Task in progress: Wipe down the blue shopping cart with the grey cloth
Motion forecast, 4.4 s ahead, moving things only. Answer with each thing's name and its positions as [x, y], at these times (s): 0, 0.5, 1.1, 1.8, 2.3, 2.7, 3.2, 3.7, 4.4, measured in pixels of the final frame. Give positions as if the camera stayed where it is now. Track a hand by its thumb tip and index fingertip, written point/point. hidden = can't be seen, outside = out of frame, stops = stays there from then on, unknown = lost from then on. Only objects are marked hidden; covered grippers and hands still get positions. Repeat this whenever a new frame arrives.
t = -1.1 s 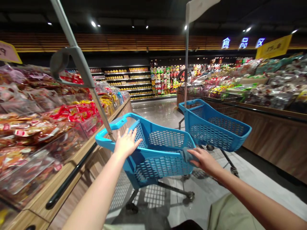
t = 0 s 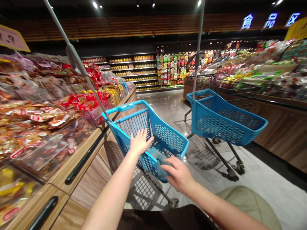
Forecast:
blue shopping cart: [149, 142] [151, 141] [150, 142] [150, 143] [154, 142] [162, 139] [166, 139] [168, 140] [161, 141]
grey cloth: [163, 168] [186, 153] [172, 160] [158, 174] [176, 165] [188, 161] [176, 174] [184, 129] [171, 149]
left hand: [152, 137]/[146, 129] [153, 136]/[146, 126] [153, 139]/[146, 129] [149, 138]/[140, 129] [152, 143]/[146, 128] [155, 139]/[154, 126] [164, 154]/[161, 142] [162, 155]/[160, 141] [145, 147]/[140, 135]
right hand: [167, 174]/[162, 167] [190, 162]/[184, 156] [182, 161]/[174, 161] [160, 181]/[156, 168] [178, 172]/[173, 161] [192, 170]/[186, 159] [187, 184]/[177, 175] [185, 130]/[180, 127] [174, 148]/[170, 144]

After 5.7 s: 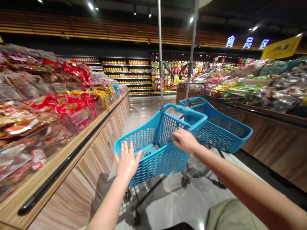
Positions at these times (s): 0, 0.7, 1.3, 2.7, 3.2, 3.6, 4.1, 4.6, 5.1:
grey cloth: [172, 139] [193, 124] [171, 139] [161, 148] [185, 128] [157, 150] [184, 137] [205, 128] [156, 152]
left hand: [139, 151]/[131, 142] [139, 151]/[130, 143] [130, 152]/[124, 143] [133, 149]/[126, 142] [132, 150]/[126, 142] [136, 151]/[128, 143] [132, 153]/[126, 144] [133, 153]/[126, 144] [134, 151]/[128, 143]
right hand: [173, 141]/[172, 138] [194, 124]/[195, 123] [172, 141]/[174, 139] [162, 147]/[164, 146] [186, 130]/[189, 129] [158, 149]/[163, 147] [183, 139]/[186, 137] [203, 130]/[203, 126] [158, 158]/[157, 149]

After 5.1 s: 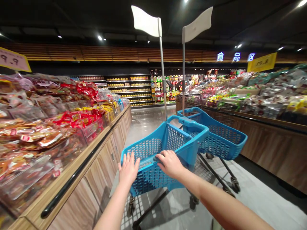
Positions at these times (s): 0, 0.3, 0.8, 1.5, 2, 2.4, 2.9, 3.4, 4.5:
blue shopping cart: [162, 157] [162, 157] [163, 157] [162, 159] [160, 159] [150, 161] [143, 162] [142, 158] [150, 161]
grey cloth: [157, 159] [171, 150] [153, 161] [199, 136] [197, 135] [182, 156] [174, 126] [168, 146] [175, 138]
left hand: [137, 159]/[132, 153] [136, 159]/[129, 153] [137, 158]/[132, 151] [134, 159]/[130, 152] [131, 158]/[127, 151] [151, 150]/[146, 141] [153, 155]/[150, 141] [146, 147]/[142, 135] [142, 146]/[139, 135]
right hand: [159, 164]/[157, 156] [173, 153]/[171, 146] [154, 167]/[156, 158] [205, 136]/[199, 130] [199, 137]/[197, 134] [190, 158]/[184, 153] [177, 125]/[175, 123] [169, 153]/[164, 145] [175, 136]/[179, 139]

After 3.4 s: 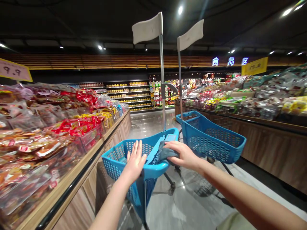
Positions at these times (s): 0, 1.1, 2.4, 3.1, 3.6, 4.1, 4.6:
blue shopping cart: [141, 165] [149, 168] [155, 162] [155, 160] [154, 161] [154, 162] [152, 161]
grey cloth: [167, 152] [174, 144] [159, 147] [157, 149] [174, 143] [174, 141] [179, 139]
left hand: [145, 154]/[141, 141] [141, 153]/[138, 141] [140, 140]/[137, 131] [139, 138]/[135, 130] [138, 135]/[135, 131] [142, 142]/[137, 132] [137, 140]/[132, 131]
right hand: [168, 159]/[163, 151] [174, 141]/[178, 144] [165, 154]/[160, 145] [160, 152]/[154, 144] [177, 145]/[176, 139] [181, 144]/[177, 139] [181, 139]/[179, 138]

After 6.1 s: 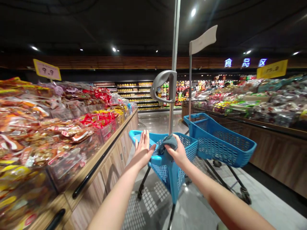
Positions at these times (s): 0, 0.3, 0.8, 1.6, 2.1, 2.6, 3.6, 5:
grey cloth: [167, 144] [168, 146] [171, 115] [182, 96] [169, 97] [197, 45] [173, 119] [156, 155]
left hand: [155, 144]/[148, 131] [150, 139]/[147, 129] [153, 142]/[151, 131] [150, 142]/[147, 131] [150, 141]/[146, 131] [152, 142]/[148, 131] [149, 145]/[145, 132] [147, 141]/[141, 129]
right hand: [167, 145]/[171, 136] [167, 147]/[169, 139] [171, 107]/[173, 102] [193, 84]/[185, 82] [169, 93]/[170, 90] [186, 49]/[175, 51] [177, 128]/[167, 126] [163, 158]/[156, 144]

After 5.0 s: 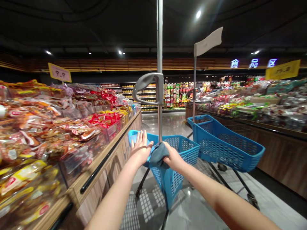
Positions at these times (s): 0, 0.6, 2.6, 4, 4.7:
blue shopping cart: [166, 162] [164, 164] [158, 163] stops
grey cloth: [159, 155] [194, 157] [195, 152] [188, 168] [168, 191]
left hand: [150, 141]/[144, 130] [141, 145]/[137, 132] [163, 158]/[161, 147] [154, 159]/[151, 150] [152, 160]/[150, 148]
right hand: [165, 159]/[158, 144] [192, 156]/[186, 153] [197, 146]/[194, 150] [194, 177]/[185, 167] [176, 198]/[169, 187]

